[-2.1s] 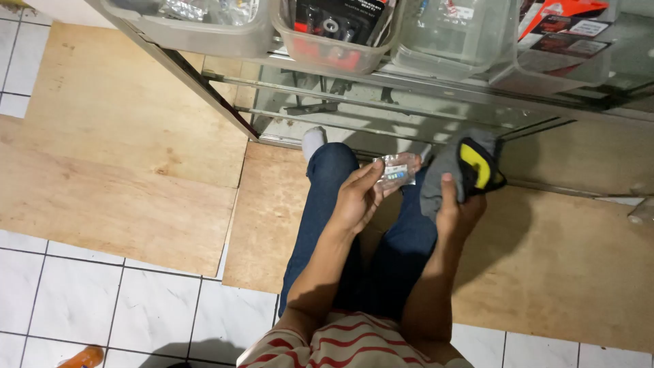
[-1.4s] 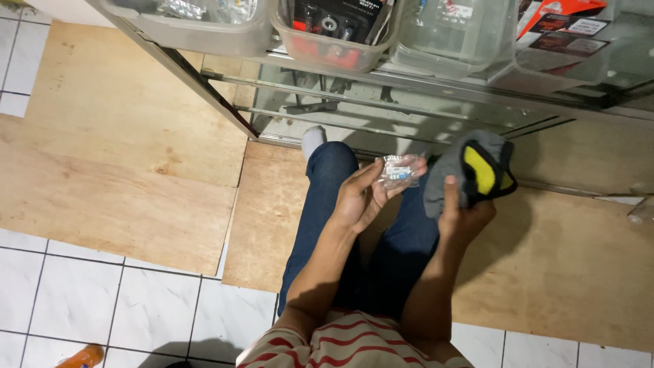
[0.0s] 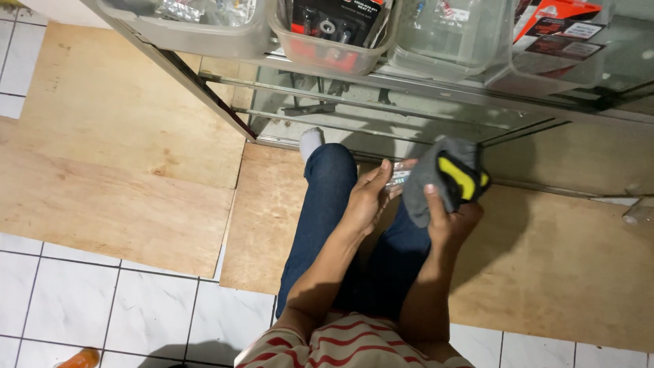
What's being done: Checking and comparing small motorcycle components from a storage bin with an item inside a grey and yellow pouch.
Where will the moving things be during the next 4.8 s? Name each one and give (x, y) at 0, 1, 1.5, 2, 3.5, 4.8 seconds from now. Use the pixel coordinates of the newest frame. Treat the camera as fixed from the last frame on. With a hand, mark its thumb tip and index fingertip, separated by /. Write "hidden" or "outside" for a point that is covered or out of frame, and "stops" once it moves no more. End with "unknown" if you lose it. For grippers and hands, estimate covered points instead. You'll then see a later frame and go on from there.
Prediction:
grey and yellow cloth pouch: (445, 179) (430, 182) (464, 177) (471, 175) (436, 194) (438, 189)
small clear packet with blue part: (400, 176) (395, 164) (392, 166) (401, 166) (391, 165) (378, 165)
left hand: (385, 162)/(413, 164) (391, 174)/(406, 168) (377, 162)/(403, 154) (380, 164)/(409, 153) (373, 160)/(404, 147) (389, 173)/(366, 132)
right hand: (429, 185)/(443, 169) (425, 186)/(428, 177) (454, 179)/(464, 169) (455, 176)/(465, 169) (454, 206)/(424, 205) (442, 203)/(445, 173)

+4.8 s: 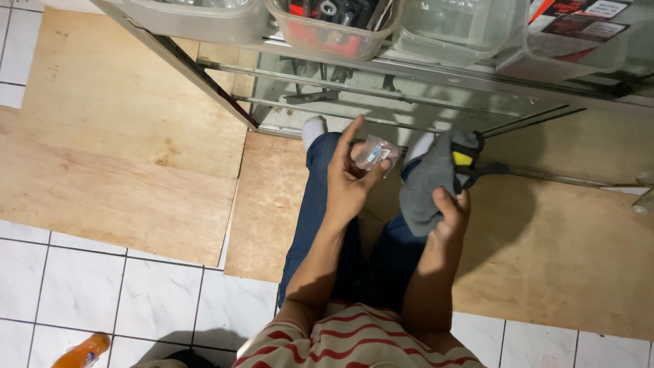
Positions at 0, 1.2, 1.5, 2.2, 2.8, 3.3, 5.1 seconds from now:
grey and yellow cloth pouch: (439, 179) (424, 168) (405, 184) (404, 182) (413, 181) (405, 184) (374, 155)
small clear packet with blue part: (377, 154) (381, 151) (391, 149) (405, 152) hidden hidden hidden
left hand: (388, 162)/(364, 120) (372, 146)/(370, 143) (385, 151)/(384, 146) (391, 156)/(408, 148) (394, 160)/(411, 156) (393, 160)/(408, 156) outside
right hand: (443, 194)/(447, 162) (423, 175)/(432, 161) (420, 184)/(417, 171) (407, 178)/(406, 177) (419, 178)/(422, 168) (412, 182)/(415, 177) (380, 161)/(378, 149)

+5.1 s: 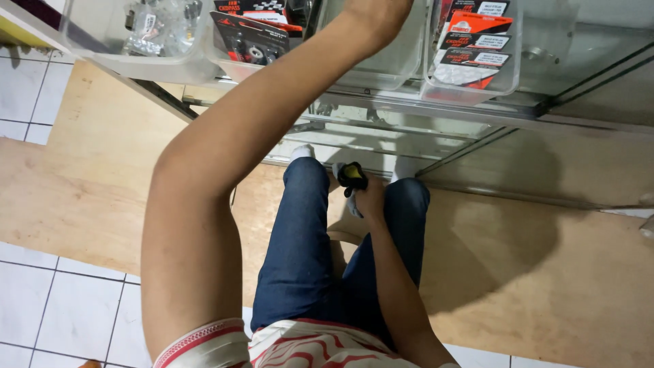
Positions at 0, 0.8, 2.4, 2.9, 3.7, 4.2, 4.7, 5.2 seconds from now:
grey and yellow cloth pouch: (352, 181) (353, 181) (365, 175) (367, 175) (398, 173) (333, 216) (343, 232) (349, 237)
small clear packet with brass part and barcode: hidden hidden hidden hidden (273, 171) (341, 177) (333, 193) (331, 200)
left hand: (401, 9)/(405, 8) (384, 90)/(385, 86) unknown
right hand: (357, 186)/(355, 175) (356, 184)/(352, 174) (366, 182)/(365, 172) (368, 182)/(367, 172) (386, 177)/(404, 160) (351, 220)/(355, 200) (371, 220)/(367, 209) (369, 234)/(357, 229)

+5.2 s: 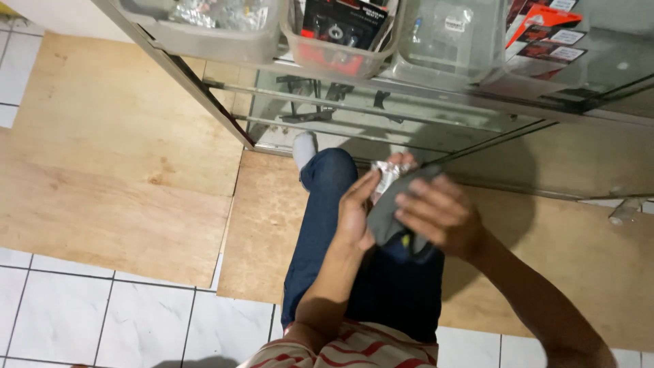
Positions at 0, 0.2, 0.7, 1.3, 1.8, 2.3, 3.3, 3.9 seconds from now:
grey and yellow cloth pouch: (399, 213) (439, 176) (434, 169) (442, 167) (443, 161) (461, 164) (442, 184) (408, 215)
small clear packet with brass part and barcode: (386, 176) (404, 189) (400, 189) (403, 185) (402, 182) (418, 192) (403, 182) (397, 173)
left hand: (376, 171)/(400, 159) (388, 177)/(415, 166) (385, 179)/(410, 167) (389, 172)/(414, 161) (389, 173)/(411, 162) (402, 175)/(426, 168) (389, 172)/(413, 164) (382, 164)/(405, 154)
right hand: (419, 209)/(408, 205) (445, 179)/(439, 170) (438, 170)/(432, 166) (447, 171)/(441, 164) (448, 172)/(445, 165) (473, 164)/(469, 158) (444, 186)/(443, 183) (412, 212)/(411, 206)

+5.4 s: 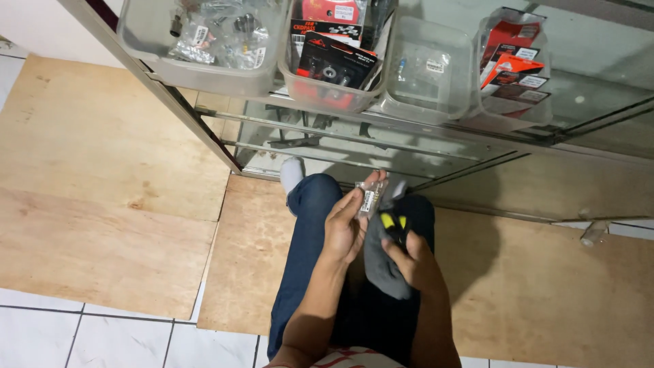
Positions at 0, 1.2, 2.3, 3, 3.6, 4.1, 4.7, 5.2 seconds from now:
grey and yellow cloth pouch: (388, 250) (411, 240) (419, 223) (393, 217) (390, 228) (390, 230) (389, 243) (385, 239)
left hand: (357, 191)/(377, 176) (356, 189)/(379, 176) (366, 192)/(388, 178) (363, 193)/(391, 185) (359, 191)/(388, 179) stops
right hand: (390, 235)/(392, 224) (406, 245)/(407, 228) (414, 230)/(414, 218) (398, 213)/(408, 216) (391, 223)/(393, 216) (395, 224)/(396, 216) (386, 241)/(385, 222) (387, 233)/(387, 219)

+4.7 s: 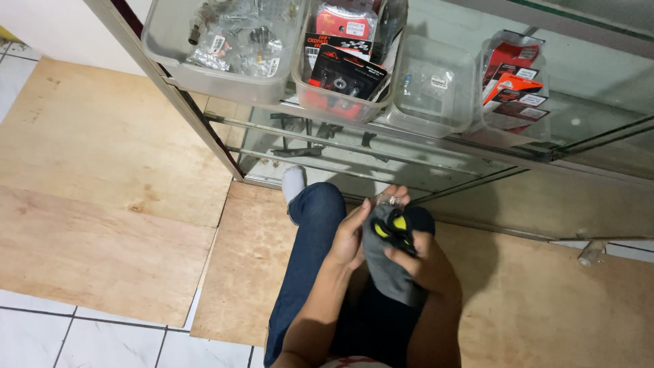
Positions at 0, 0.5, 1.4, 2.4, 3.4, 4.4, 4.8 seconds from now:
grey and yellow cloth pouch: (392, 250) (388, 247) (396, 231) (396, 237) (390, 245) (389, 239) (410, 221)
small clear packet with brass part and barcode: (388, 201) (383, 199) hidden (380, 199) (380, 199) (375, 198) (382, 212)
right hand: (389, 248)/(388, 229) (390, 240)/(390, 227) (400, 230)/(400, 220) (400, 234)/(401, 226) (396, 242)/(397, 235) (395, 235)/(396, 228) (409, 230)/(407, 221)

